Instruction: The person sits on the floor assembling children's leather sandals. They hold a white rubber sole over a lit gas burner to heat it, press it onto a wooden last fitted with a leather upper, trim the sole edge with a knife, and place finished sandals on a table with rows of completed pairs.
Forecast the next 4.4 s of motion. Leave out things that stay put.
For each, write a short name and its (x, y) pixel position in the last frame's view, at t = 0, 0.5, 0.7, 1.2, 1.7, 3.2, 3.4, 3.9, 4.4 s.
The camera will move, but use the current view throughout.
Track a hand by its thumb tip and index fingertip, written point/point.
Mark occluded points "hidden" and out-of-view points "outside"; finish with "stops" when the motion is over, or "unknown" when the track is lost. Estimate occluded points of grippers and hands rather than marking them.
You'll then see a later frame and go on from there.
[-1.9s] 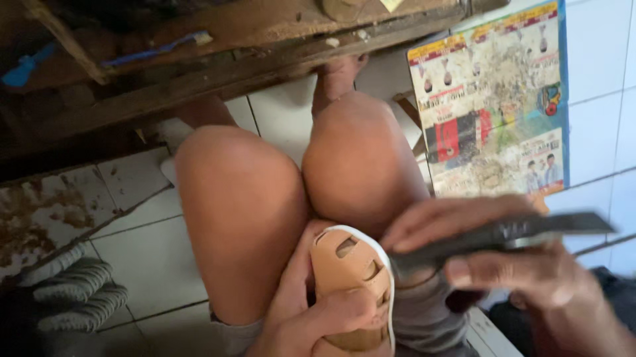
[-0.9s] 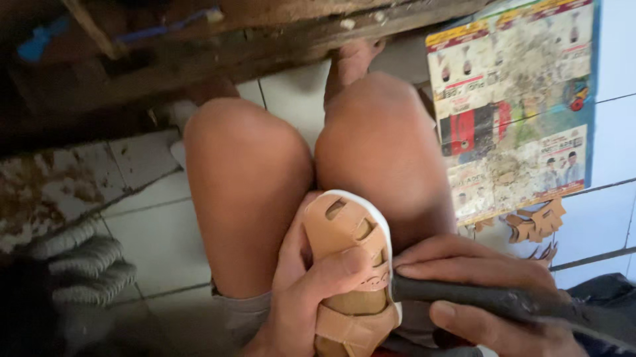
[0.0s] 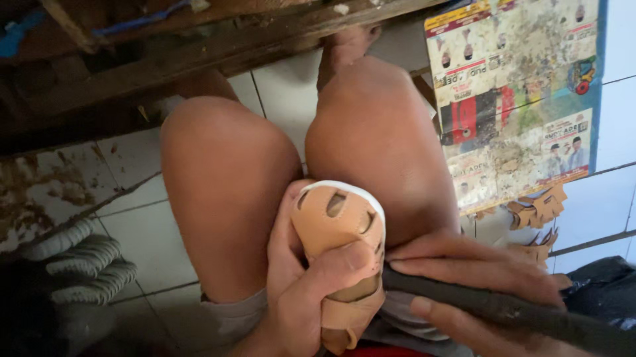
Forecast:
tan sandal with white sole on a wooden last: (343, 263) (341, 270) (343, 266) (348, 278) (345, 269) (372, 258) (379, 262) (373, 253) (301, 232)
black cobbler's hammer: (517, 312) (514, 276) (505, 263) (515, 297) (515, 253) (560, 214) (565, 202) (561, 246) (505, 251)
left hand: (359, 249)/(345, 203) (344, 247)/(339, 196) (343, 245)/(337, 193) (342, 249)/(345, 207) (353, 260)/(342, 209) (404, 295)/(374, 231) (402, 290)/(372, 227) (400, 287)/(370, 233) (298, 258)/(228, 157)
right hand: (423, 308)/(404, 267) (436, 289)/(408, 256) (432, 275)/(401, 242) (443, 299)/(409, 265) (446, 258)/(409, 229) (485, 256)/(430, 223) (483, 255)/(436, 227) (471, 265)/(428, 230) (485, 251)/(430, 216)

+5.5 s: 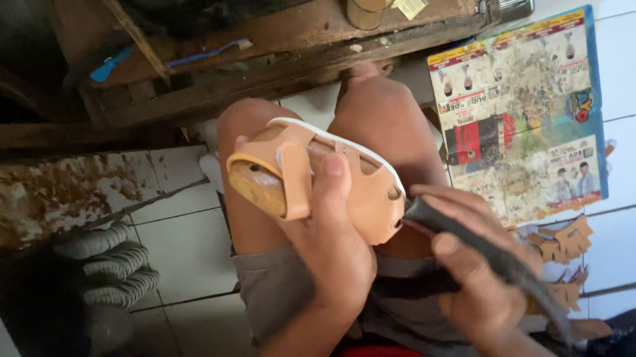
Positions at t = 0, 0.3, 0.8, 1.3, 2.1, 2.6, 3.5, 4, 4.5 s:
tan sandal with white sole on a wooden last: (318, 180) (323, 183) (312, 191) (313, 209) (320, 199) (324, 207) (329, 235) (330, 222) (331, 224)
black cobbler's hammer: (492, 258) (481, 279) (499, 254) (505, 241) (506, 250) (504, 243) (493, 222) (492, 220) (498, 224)
left hand: (329, 163)/(252, 138) (328, 164)/(282, 133) (342, 200)/(274, 145) (356, 226)/(323, 180) (363, 227)/(278, 147) (360, 229)/(289, 154) (312, 236)/(319, 174) (326, 230)/(338, 176) (329, 213)/(340, 158)
right hand: (440, 238)/(428, 201) (432, 264)/(416, 228) (448, 260)/(419, 233) (435, 250)/(409, 227) (442, 262)/(416, 237) (433, 253)/(410, 230) (435, 248)/(399, 227) (423, 252)/(395, 226) (426, 255)/(399, 229)

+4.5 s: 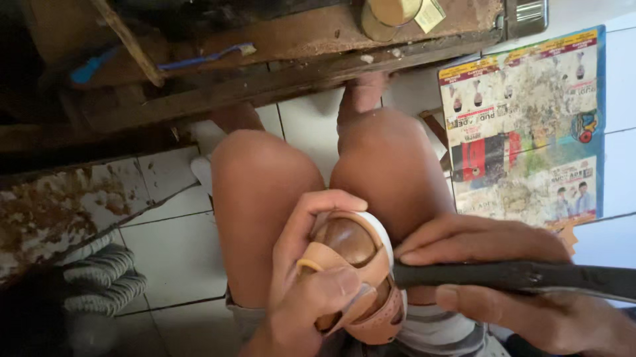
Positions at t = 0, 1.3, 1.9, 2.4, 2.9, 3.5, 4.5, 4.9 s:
tan sandal with white sole on a wooden last: (353, 278) (359, 278) (357, 281) (351, 277) (356, 280) (412, 301) outside outside
black cobbler's hammer: (527, 277) (537, 271) (528, 310) (522, 289) (527, 274) (505, 173) (579, 263) (579, 263)
left hand: (354, 270)/(360, 198) (383, 295)/(375, 234) (342, 286)/(349, 213) (359, 291)/(359, 221) (351, 293)/(349, 224) outside/(395, 223) outside/(526, 325) outside/(481, 330)
right hand: (446, 302)/(417, 270) (457, 289)/(427, 257) (457, 314)/(433, 277) (434, 301)/(415, 266) (444, 283)/(414, 250) (475, 163)/(481, 141) outside/(464, 248) outside/(437, 273)

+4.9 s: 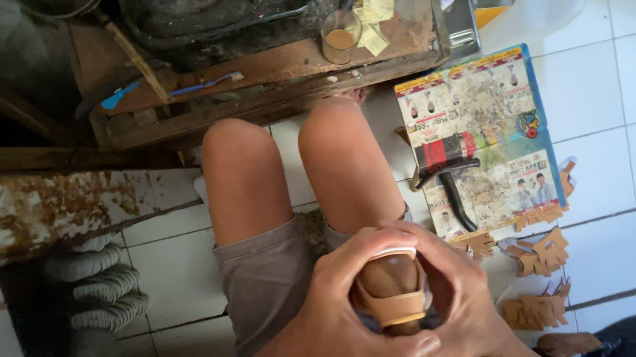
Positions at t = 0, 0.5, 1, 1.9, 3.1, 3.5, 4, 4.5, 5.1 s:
tan sandal with white sole on a wooden last: (392, 288) (387, 300) (387, 166) (394, 183) (340, 237) (322, 230) (324, 240) (364, 271) (382, 268)
left hand: (425, 336)/(405, 251) outside/(400, 258) (394, 193)/(394, 145) (387, 196)/(388, 156) (312, 274)/(310, 187) (313, 262)/(280, 183) (338, 286)/(271, 191) (381, 305)/(328, 244) (408, 296)/(347, 251)
right hand: (398, 337)/(387, 230) (382, 349)/(376, 237) (396, 232)/(430, 173) (409, 191)/(411, 128) (393, 247)/(349, 191) (386, 255)/(347, 208) (381, 266)/(354, 217) (383, 332)/(370, 243) (379, 311)/(375, 255)

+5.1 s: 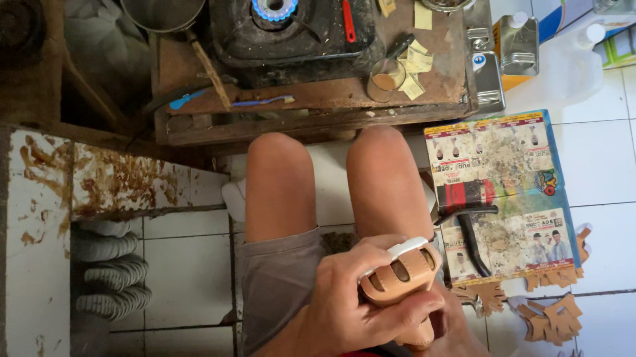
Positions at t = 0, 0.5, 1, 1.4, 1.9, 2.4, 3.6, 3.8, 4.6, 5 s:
tan sandal with white sole on a wooden last: (402, 286) (391, 295) (393, 292) (406, 281) (411, 284) (397, 290) (475, 209) (525, 210) (529, 198) (536, 154)
left hand: (434, 304)/(387, 249) (406, 285)/(379, 255) (409, 273)/(396, 230) (415, 281)/(394, 202) (371, 240)/(414, 214) (408, 289)/(369, 248) (408, 246)/(394, 186) (385, 240)/(391, 213) (378, 224)/(388, 213) (431, 187)/(437, 176)
right hand: (389, 336)/(390, 280) (392, 340)/(390, 300) (404, 344)/(393, 295) (424, 306)/(412, 289) (414, 334)/(407, 286) (400, 345)/(395, 282) (512, 233)/(487, 215) (548, 212)/(532, 207) (547, 211)/(521, 200) (532, 194)/(508, 164)

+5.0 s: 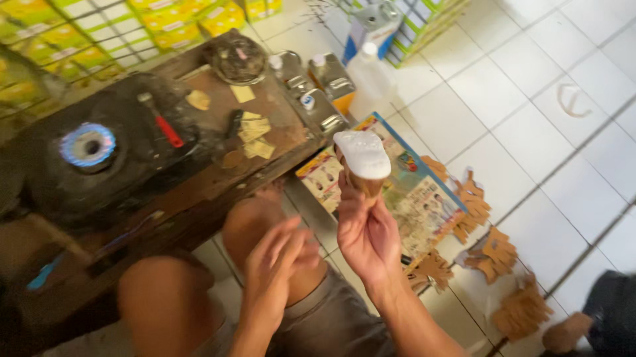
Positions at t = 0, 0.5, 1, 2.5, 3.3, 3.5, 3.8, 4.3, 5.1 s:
tan sandal with white sole on a wooden last: (362, 164) (313, 246) (311, 272) (242, 327) (222, 350) outside outside hidden outside
left hand: (296, 236)/(304, 219) (321, 255)/(305, 220) (307, 267)/(304, 243) outside/(197, 290) outside/(159, 343) outside outside unknown
right hand: (379, 193)/(348, 181) (340, 239)/(328, 202) (318, 266)/(302, 234) (303, 322)/(270, 288) (272, 340)/(238, 308) outside outside outside outside

